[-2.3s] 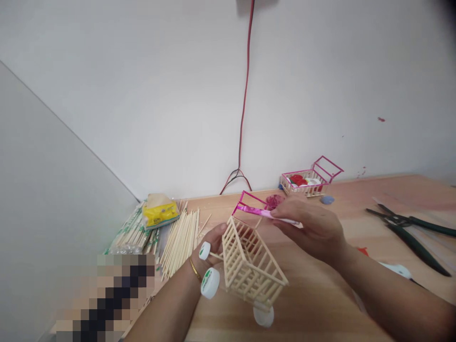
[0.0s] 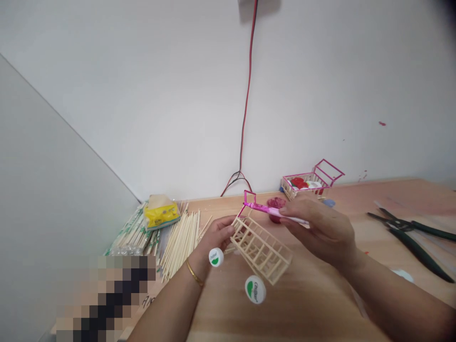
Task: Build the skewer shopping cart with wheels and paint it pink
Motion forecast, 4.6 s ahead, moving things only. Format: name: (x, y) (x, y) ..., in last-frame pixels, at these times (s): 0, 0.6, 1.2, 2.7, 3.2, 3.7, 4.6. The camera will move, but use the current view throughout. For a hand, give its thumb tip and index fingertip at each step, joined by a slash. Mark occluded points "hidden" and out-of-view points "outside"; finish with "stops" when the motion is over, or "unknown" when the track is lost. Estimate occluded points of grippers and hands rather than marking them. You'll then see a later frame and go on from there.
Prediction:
skewer cart with white bottle-cap wheels: (256, 247) (257, 236) (258, 233) (256, 226) (253, 223) (250, 220) (248, 220)
pink and white paintbrush: (276, 213) (272, 216) (269, 217) (277, 211) (278, 211) (277, 212) (282, 205)
left hand: (236, 229)/(247, 220) (236, 226)/(240, 211) (239, 224)/(239, 210) (240, 223)/(237, 209) stops
right hand: (282, 219)/(278, 215) (277, 223)/(274, 221) (276, 223)/(272, 221) (282, 217)/(278, 213) (282, 217)/(279, 215) (283, 217)/(280, 216) (289, 210)/(285, 207)

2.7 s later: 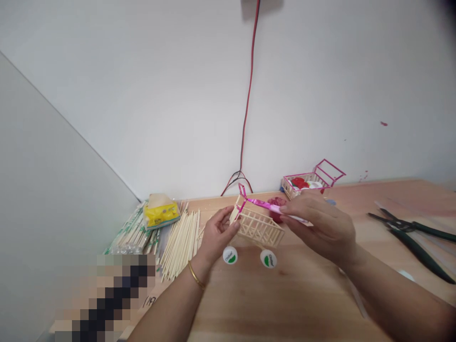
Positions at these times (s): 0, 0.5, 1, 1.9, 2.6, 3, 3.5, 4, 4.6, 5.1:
skewer cart with white bottle-cap wheels: (256, 225) (253, 223) (250, 219) (248, 219) (241, 216) (243, 216) (257, 231) (259, 233) (261, 234) (255, 227)
pink and white paintbrush: (278, 210) (279, 211) (278, 211) (283, 204) (284, 203) (289, 192) (280, 201) (281, 198) (282, 200) (281, 196)
left hand: (240, 223)/(237, 208) (240, 223)/(235, 207) (240, 222)/(234, 206) (240, 225)/(234, 208) (238, 224)/(230, 205) (240, 227)/(234, 206) (248, 233)/(245, 211) (250, 236)/(246, 213) (250, 236)/(246, 213) (238, 227)/(235, 206)
right hand: (283, 217)/(279, 213) (283, 217)/(280, 214) (283, 217)/(281, 215) (290, 210)/(286, 206) (291, 209)/(288, 206) (296, 197)/(293, 191) (285, 204)/(281, 200) (287, 204)/(282, 199) (286, 206)/(281, 200) (289, 201)/(284, 194)

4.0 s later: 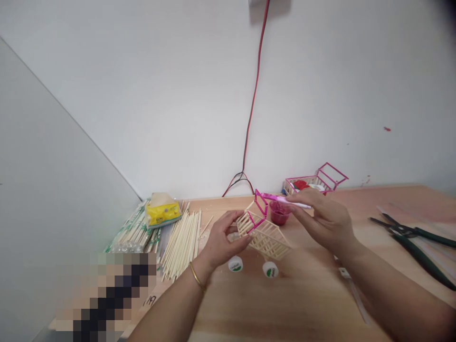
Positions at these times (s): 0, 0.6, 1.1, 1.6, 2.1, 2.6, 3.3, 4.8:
skewer cart with white bottle-cap wheels: (261, 235) (264, 235) (258, 229) (238, 233) (240, 228) (234, 234) (236, 222) (246, 232)
pink and white paintbrush: (285, 200) (286, 202) (284, 198) (273, 188) (268, 199) (252, 215) (248, 218) (273, 203)
left hand: (252, 238)/(249, 214) (252, 237)/(249, 214) (241, 228)/(238, 207) (217, 217)/(236, 211) (219, 220)/(233, 210) (220, 225)/(228, 217) (224, 218)/(225, 206) (236, 221)/(241, 216)
right hand: (290, 206)/(286, 201) (290, 208)/(285, 202) (293, 204)/(287, 197) (272, 231)/(275, 197) (272, 233)/(274, 211) (259, 247)/(256, 238) (259, 242)/(254, 228) (278, 211)/(271, 201)

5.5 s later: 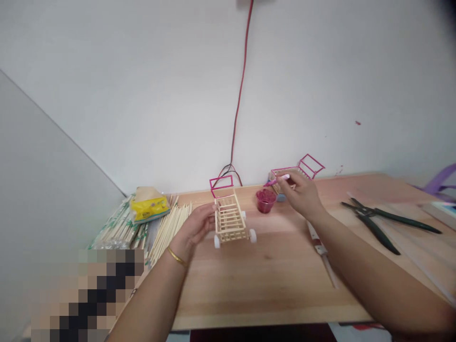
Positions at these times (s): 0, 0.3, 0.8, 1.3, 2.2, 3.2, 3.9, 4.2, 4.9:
skewer cart with white bottle-cap wheels: (229, 217) (233, 216) (235, 219) (233, 219) (230, 225) (235, 221) (239, 219) stops
pink and white paintbrush: (276, 181) (276, 183) (270, 191) (281, 176) (263, 189) (260, 195) (256, 196) (254, 199) (254, 200)
left hand: (220, 207)/(225, 208) (221, 207)/(227, 207) (224, 208)/(228, 209) (224, 208)/(228, 207) (222, 209)/(227, 214) (224, 208)/(229, 212) (228, 208)/(229, 209) stops
right hand: (280, 179)/(276, 179) (276, 182)/(275, 185) (269, 190)/(273, 193) (284, 173)/(282, 177) (272, 191)/(266, 188) (267, 201)/(261, 198) (264, 204)/(256, 200) (260, 207)/(253, 202) (256, 209)/(249, 204)

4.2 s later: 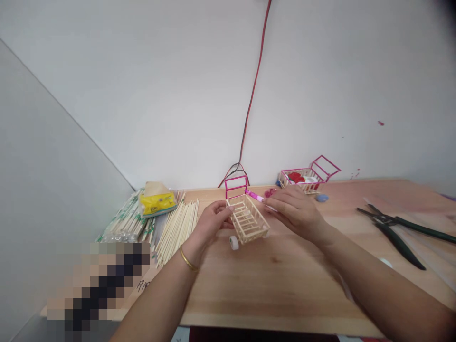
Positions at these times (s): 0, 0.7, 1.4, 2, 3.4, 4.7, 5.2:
pink and white paintbrush: (263, 199) (263, 201) (275, 196) (276, 200) (274, 200) (277, 202) (275, 194)
left hand: (237, 207)/(234, 206) (238, 207)/(235, 204) (231, 208)/(237, 204) (234, 211)/(235, 200) (236, 213)/(236, 200) (236, 213)/(235, 201) (236, 214)/(234, 196)
right hand: (269, 208)/(262, 203) (265, 210)/(258, 205) (280, 204)/(276, 196) (282, 210)/(278, 203) (277, 208)/(275, 203) (280, 210)/(278, 205) (285, 200)/(280, 194)

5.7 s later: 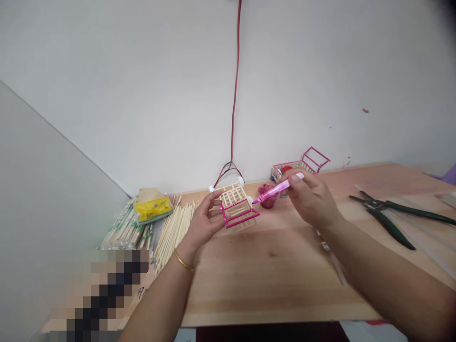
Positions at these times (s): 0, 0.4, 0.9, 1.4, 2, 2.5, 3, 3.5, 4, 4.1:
pink and white paintbrush: (278, 189) (275, 191) (274, 192) (274, 192) (275, 195) (279, 193) (274, 194) (274, 196) stops
right hand: (291, 178)/(281, 184) (282, 178)/(279, 186) (282, 180)/(279, 189) (280, 181)/(278, 188) (280, 185)/(278, 192) (285, 182)/(283, 188) (282, 185)/(277, 189) (278, 191)/(273, 192) stops

